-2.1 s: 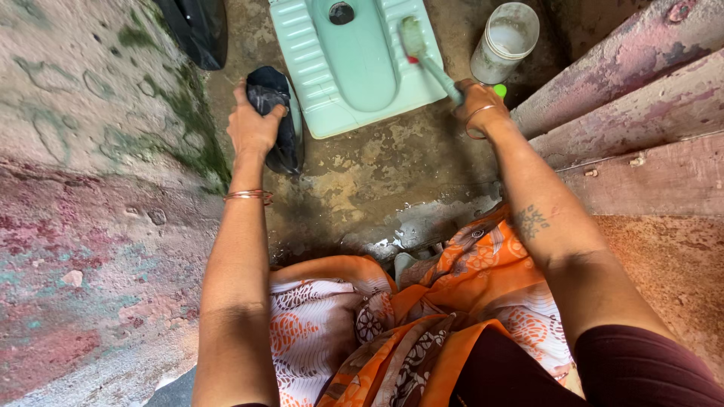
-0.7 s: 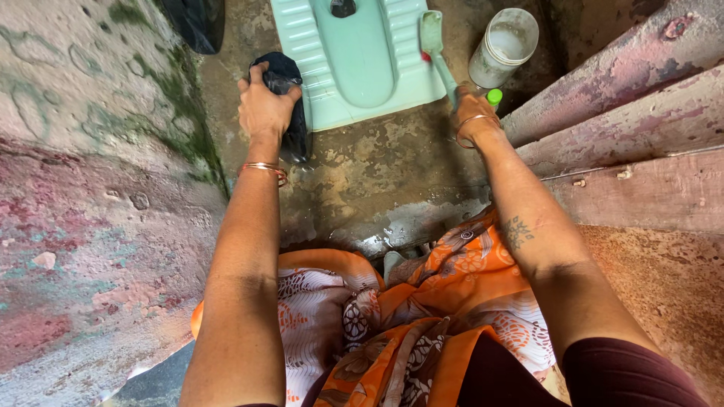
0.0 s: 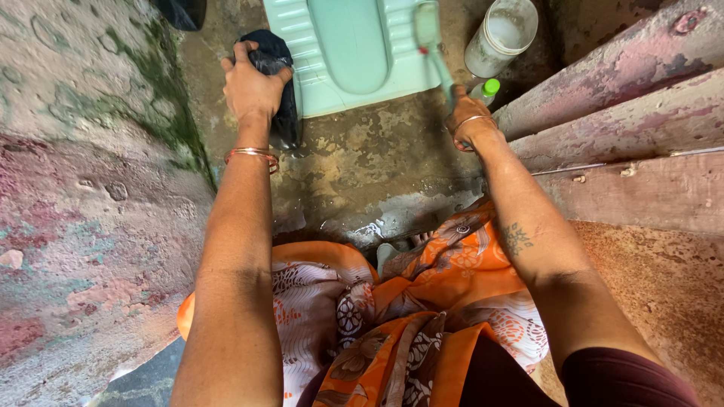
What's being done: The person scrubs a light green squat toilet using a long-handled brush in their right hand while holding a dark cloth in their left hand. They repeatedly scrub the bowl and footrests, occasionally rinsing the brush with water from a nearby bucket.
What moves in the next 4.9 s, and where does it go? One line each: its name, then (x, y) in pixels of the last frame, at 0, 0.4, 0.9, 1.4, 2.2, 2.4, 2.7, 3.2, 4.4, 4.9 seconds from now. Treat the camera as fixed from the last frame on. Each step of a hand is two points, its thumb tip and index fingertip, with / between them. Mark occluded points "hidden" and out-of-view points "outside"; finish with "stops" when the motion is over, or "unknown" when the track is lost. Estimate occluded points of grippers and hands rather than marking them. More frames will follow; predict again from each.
long-handled green toilet brush: (438, 61) (440, 83) (412, 98) (442, 80) (440, 78) (432, 83) (425, 83) (449, 75) (429, 82) (447, 78)
right hand: (458, 118)/(454, 87) (455, 141)/(453, 106) (444, 154)/(442, 119) (454, 138)/(455, 101) (458, 139)/(459, 106) (446, 137)/(452, 103) (451, 139)/(454, 107) (455, 128)/(462, 90) (456, 137)/(458, 111) (463, 134)/(462, 100)

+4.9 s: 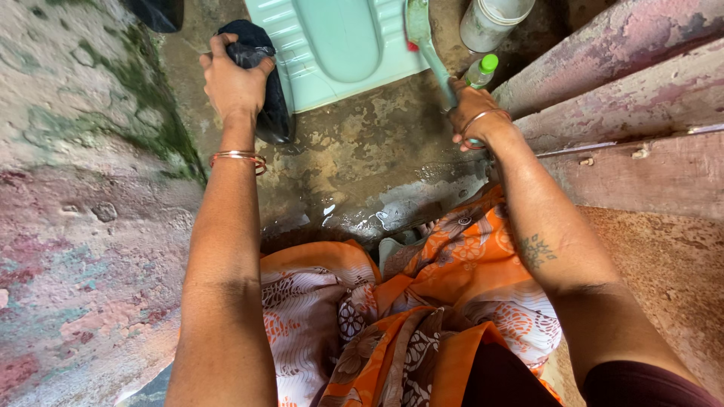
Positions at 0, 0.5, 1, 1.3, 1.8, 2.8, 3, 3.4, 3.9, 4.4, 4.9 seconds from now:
long-handled green toilet brush: (433, 58) (419, 65) (433, 56) (433, 55) (417, 58) (404, 51) (418, 40) (418, 38) (404, 50) (434, 49) (352, 100)
left hand: (271, 63)/(233, 40) (272, 62)/(234, 38) (271, 61)/(232, 39) (271, 61)/(231, 38) (270, 61)/(231, 38) (270, 64)/(231, 41) (270, 62)/(230, 41) (270, 62)/(229, 39) (270, 62)/(229, 38) (268, 63)/(228, 40) (266, 64)/(218, 34)
right hand: (455, 116)/(451, 79) (452, 120)/(446, 90) (445, 105)/(445, 62) (452, 109)/(454, 75) (446, 112)/(444, 75) (435, 102)/(433, 71) (432, 87)/(429, 49) (434, 89)/(432, 65) (437, 99)/(430, 68) (457, 98)/(452, 73) (400, 147)/(385, 117)

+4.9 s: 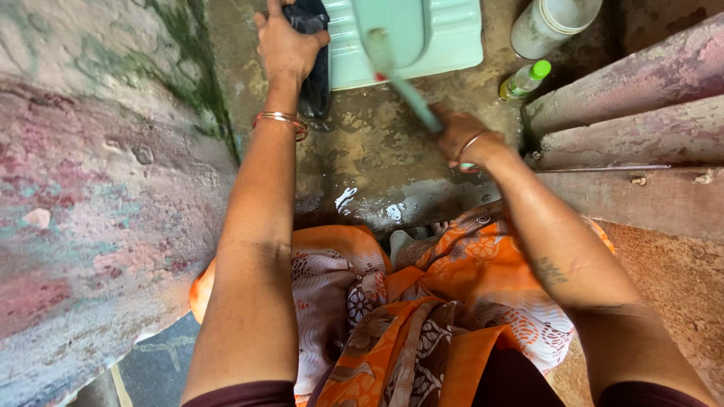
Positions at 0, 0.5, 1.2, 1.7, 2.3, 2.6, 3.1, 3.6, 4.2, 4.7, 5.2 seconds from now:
long-handled green toilet brush: (402, 87) (360, 91) (346, 81) (361, 82) (341, 90) (341, 94) (361, 84) (359, 87) (356, 89) (360, 73) (352, 74)
small black plastic water jug: (308, 52) (283, 68) (281, 61) (281, 69) (280, 64) (281, 63) (283, 67) (280, 65) stops
left hand: (324, 38)/outside (283, 53)/(244, 24) (300, 48)/(258, 17) (297, 54)/(256, 28) (300, 48)/(258, 22) (298, 47)/(256, 21) (300, 52)/(259, 24) (297, 50)/(257, 24) stops
right hand: (440, 141)/(430, 110) (393, 145)/(386, 111) (378, 144)/(376, 111) (377, 142)/(382, 103) (363, 148)/(363, 116) (364, 146)/(365, 115) (372, 143)/(378, 113) (368, 145)/(373, 114) (372, 142)/(378, 115) (368, 129)/(375, 103) (363, 127)/(370, 100)

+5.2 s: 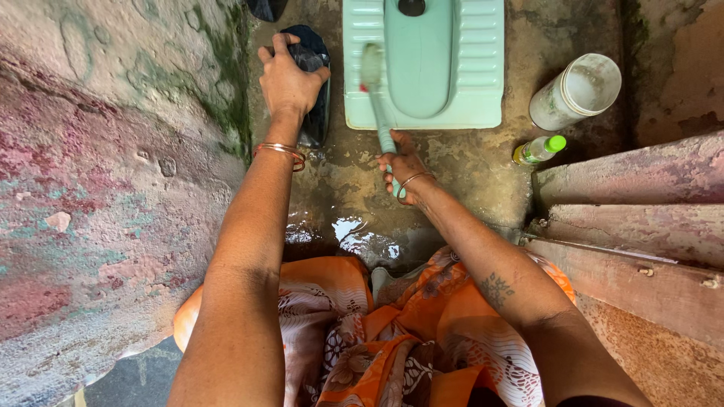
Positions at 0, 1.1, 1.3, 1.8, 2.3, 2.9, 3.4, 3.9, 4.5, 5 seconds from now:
long-handled green toilet brush: (378, 106) (419, 90) (480, 67) (506, 70) (512, 67) (507, 63) (509, 57) (495, 53) (498, 56) (491, 51)
small black plastic water jug: (307, 85) (311, 82) (316, 78) (336, 64) (341, 62) (340, 61) (342, 60) (343, 59) stops
left hand: (325, 74)/(293, 41) (329, 72)/(300, 37) (329, 71)/(304, 35) (345, 57)/(324, 18) (355, 50)/(328, 14) (359, 50)/(331, 15) (364, 47)/(330, 14) (366, 43)/(333, 10) stops
right hand: (380, 159)/(391, 134) (417, 136)/(427, 114) (477, 111)/(484, 96) (500, 116)/(507, 104) (502, 120)/(515, 99) (513, 112)/(521, 96) (510, 108)/(519, 90) (505, 109)/(514, 95) (506, 109)/(518, 95) (507, 102)/(518, 87)

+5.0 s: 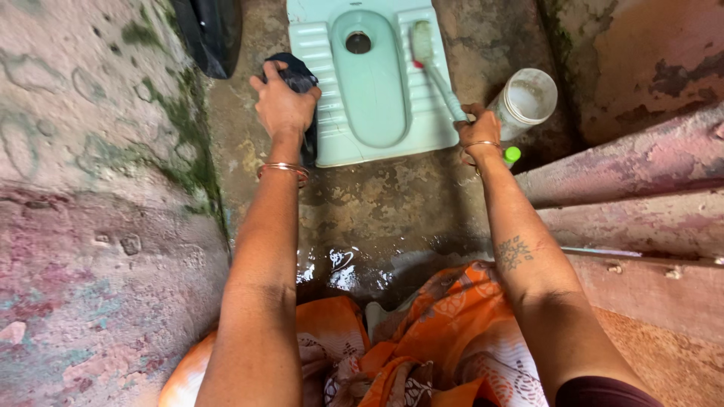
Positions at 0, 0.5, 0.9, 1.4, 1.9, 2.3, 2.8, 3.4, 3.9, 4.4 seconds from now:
long-handled green toilet brush: (436, 77) (457, 49) (462, 20) (321, 31) (415, 16) (333, 30) (425, 9) (391, 11) (378, 19) (407, 12)
right hand: (460, 121)/(467, 106) (466, 93)/(470, 80) (464, 58)/(465, 53) (354, 61)/(355, 50) (409, 44)/(411, 44) (361, 39)/(358, 46) (416, 37)/(419, 36) (411, 45)/(417, 34) (383, 62)/(384, 54) (428, 40)/(430, 33)

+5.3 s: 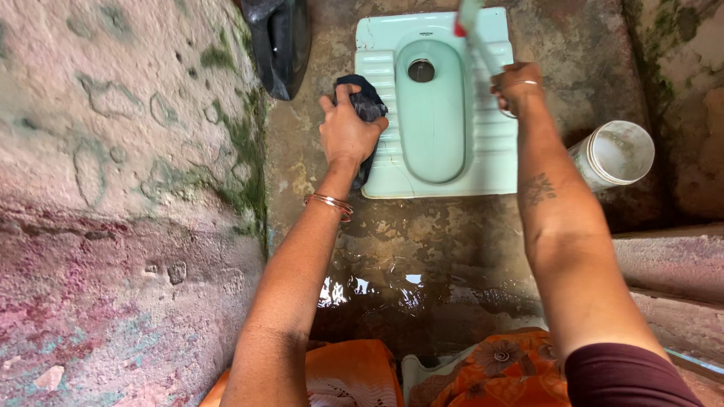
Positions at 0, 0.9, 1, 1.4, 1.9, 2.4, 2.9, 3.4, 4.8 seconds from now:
long-handled green toilet brush: (478, 45) (470, 46) (504, 45) (421, 52) (493, 43) (473, 44) (467, 48) (519, 43) (508, 54)
right hand: (500, 79)/(503, 70) (498, 78)/(495, 75) (510, 79)/(514, 73) (436, 105)/(438, 90) (513, 75)/(510, 74) (485, 78)/(493, 66) (463, 88)/(468, 78) (521, 83)/(526, 75) (507, 86)/(512, 82)

